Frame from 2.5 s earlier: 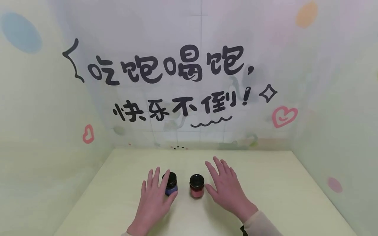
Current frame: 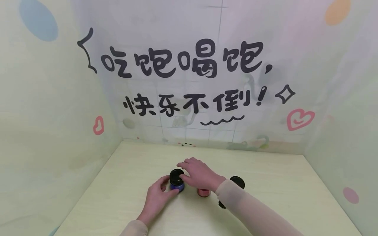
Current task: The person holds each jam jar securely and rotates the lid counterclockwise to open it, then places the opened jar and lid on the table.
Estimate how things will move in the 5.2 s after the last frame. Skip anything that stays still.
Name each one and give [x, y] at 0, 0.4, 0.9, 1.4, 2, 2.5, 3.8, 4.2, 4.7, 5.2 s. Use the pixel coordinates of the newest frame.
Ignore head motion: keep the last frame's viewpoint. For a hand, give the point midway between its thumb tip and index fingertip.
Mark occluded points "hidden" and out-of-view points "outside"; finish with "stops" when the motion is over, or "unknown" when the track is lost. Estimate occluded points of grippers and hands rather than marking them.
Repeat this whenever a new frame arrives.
blue-labeled glass jam jar: [177, 184] [177, 184] [176, 184] [176, 183] [177, 183] [178, 182] [187, 185] [191, 186] [196, 189] [199, 192]
black jar lid with white underside: [177, 175] [177, 175] [177, 175] [177, 174] [180, 173] [184, 174] [196, 178] [201, 180] [206, 182] [209, 183]
left hand: [170, 182] [172, 182] [173, 182] [173, 180] [173, 180] [177, 179] [188, 183] [191, 185] [196, 189] [200, 192]
right hand: [174, 170] [174, 173] [174, 174] [175, 173] [177, 171] [181, 170] [194, 172] [197, 174] [200, 177] [202, 178]

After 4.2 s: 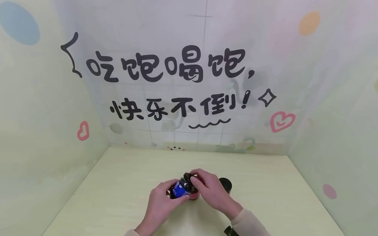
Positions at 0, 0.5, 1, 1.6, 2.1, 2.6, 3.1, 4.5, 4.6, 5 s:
blue-labeled glass jam jar: [180, 189] [185, 191] [188, 193] [188, 195] [189, 196] stops
black jar lid with white underside: [189, 182] [194, 184] [197, 185] [198, 185] [199, 186] [199, 187] [200, 186] stops
left hand: [179, 187] [184, 191] [188, 194] stops
right hand: [185, 176] [188, 179] [190, 180] [191, 179] [191, 181] [189, 183] [190, 182] stops

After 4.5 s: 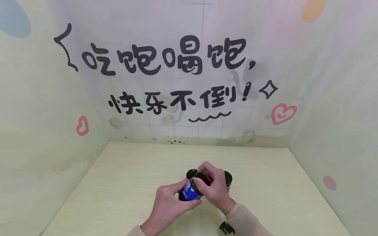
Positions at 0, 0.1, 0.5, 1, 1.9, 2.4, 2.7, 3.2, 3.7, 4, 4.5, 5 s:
blue-labeled glass jam jar: [190, 192] [190, 192] [190, 192] [190, 192] [189, 195] [190, 196] [190, 197] [189, 198] [188, 199] stops
black jar lid with white underside: [201, 180] [202, 180] [202, 180] [202, 180] [200, 182] [201, 182] [201, 183] [201, 184] [200, 186] stops
left hand: [190, 189] [190, 190] [190, 190] [191, 191] [190, 192] [191, 193] [191, 194] [190, 195] [190, 197] stops
right hand: [192, 177] [192, 177] [192, 177] [192, 177] [192, 178] [192, 179] [192, 180] [191, 182] [190, 183] stops

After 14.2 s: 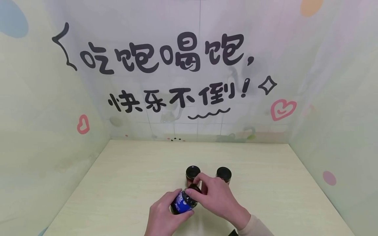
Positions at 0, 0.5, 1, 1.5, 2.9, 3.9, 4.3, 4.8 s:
blue-labeled glass jam jar: [182, 203] [182, 203] [181, 203] [181, 204] [179, 204] [172, 199] [164, 194] [155, 187]
black jar lid with white underside: [193, 193] [193, 192] [192, 193] [193, 194] [194, 194] [206, 188] [216, 180] [229, 176]
left hand: [182, 200] [183, 201] [182, 201] [182, 203] [178, 203] [170, 198] [163, 193] [154, 187]
right hand: [186, 189] [186, 189] [183, 190] [184, 191] [185, 193] [198, 189] [209, 181] [224, 176]

